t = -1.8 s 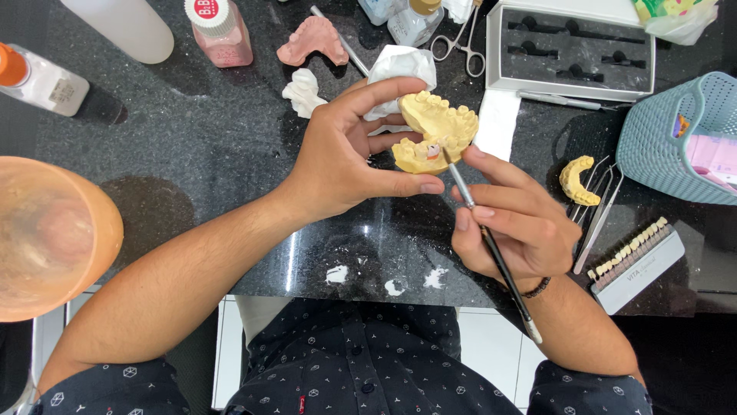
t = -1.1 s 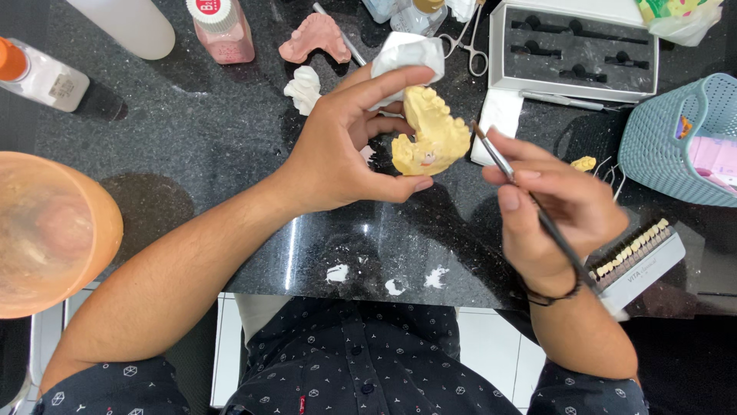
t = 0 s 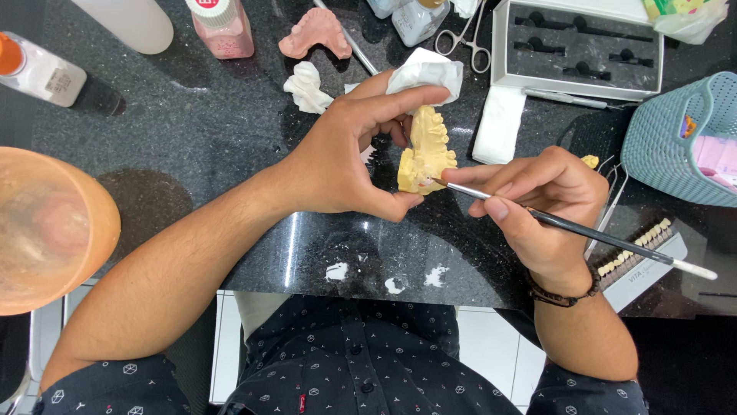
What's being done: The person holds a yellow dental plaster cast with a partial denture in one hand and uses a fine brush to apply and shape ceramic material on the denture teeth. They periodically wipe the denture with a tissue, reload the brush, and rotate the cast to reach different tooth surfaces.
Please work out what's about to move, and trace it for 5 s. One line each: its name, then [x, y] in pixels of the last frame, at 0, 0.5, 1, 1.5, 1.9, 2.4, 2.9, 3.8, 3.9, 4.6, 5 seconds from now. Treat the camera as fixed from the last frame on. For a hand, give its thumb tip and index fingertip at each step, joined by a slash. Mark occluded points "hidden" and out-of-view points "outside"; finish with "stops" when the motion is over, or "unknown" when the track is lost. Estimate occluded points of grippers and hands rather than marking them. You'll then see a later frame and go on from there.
large yellow dental plaster cast: [427, 153] [429, 152] [440, 128] [439, 127] [444, 131] [445, 130] [443, 130] [444, 132] [444, 131] [429, 113] [432, 130]
fine black-handled brush: [567, 226] [569, 228] [521, 253] [516, 253] [504, 253] [494, 254] [494, 253] [493, 256] [491, 255] [556, 229] [540, 249]
large white tissue: [424, 77] [424, 76] [407, 51] [405, 52] [408, 56] [408, 56] [407, 57] [409, 61] [408, 60] [352, 47] [365, 62]
left hand: [410, 200]/[447, 97] [412, 201]/[445, 99] [431, 184]/[424, 78] [429, 183]/[422, 78] [432, 191]/[425, 83] [431, 193]/[425, 84] [431, 190]/[424, 83] [431, 192]/[424, 87] [432, 191]/[425, 86] [414, 144]/[419, 76] [417, 151]/[420, 106]
right hand: [494, 191]/[507, 196] [502, 189]/[514, 190] [467, 196]/[491, 194] [461, 199]/[481, 197] [461, 206]/[489, 204] [452, 208]/[478, 208] [450, 205]/[476, 204] [449, 205]/[477, 207] [447, 208]/[474, 207] [492, 185]/[503, 175] [462, 192]/[482, 194]

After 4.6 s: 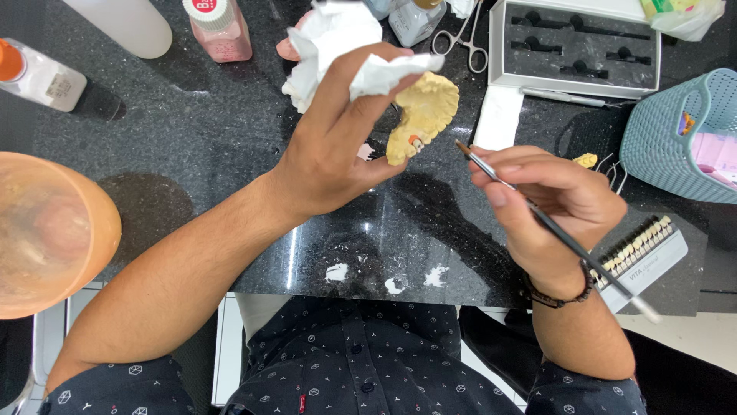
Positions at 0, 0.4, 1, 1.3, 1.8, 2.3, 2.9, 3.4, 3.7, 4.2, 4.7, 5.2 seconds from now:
large yellow dental plaster cast: [426, 113] [429, 129] [417, 96] [409, 63] [415, 58] [397, 30] [383, 34] [393, 39] [405, 57] [420, 82] [426, 90] [425, 91]
fine black-handled brush: [553, 227] [537, 247] [557, 212] [525, 192] [84, 226] [490, 134] [574, 175] [673, 206] [673, 138] [526, 197] [539, 194] [537, 198]
large white tissue: [348, 48] [361, 64] [349, 44] [325, 13] [335, 16] [301, 35] outside [299, 0] [331, 6] [351, 27] [361, 35] [358, 34]
left hand: [411, 144]/[414, 77] [415, 151]/[416, 106] [410, 135]/[398, 55] [407, 116]/[372, 18] [414, 107]/[385, 16] [407, 82]/outside [394, 82]/outside [403, 92]/outside [404, 107]/[378, 11] [397, 118]/[397, 57] [399, 124]/[403, 64] [402, 123]/[409, 64]
right hand: [489, 183]/[500, 174] [459, 191]/[479, 193] [485, 174]/[507, 168] [434, 152]/[444, 139] outside/[9, 223] [445, 123]/[428, 124] [560, 157]/[558, 152] [636, 188]/[624, 187] [662, 111]/[649, 92] [448, 143]/[466, 145] [453, 137]/[474, 147] [449, 139]/[471, 153]

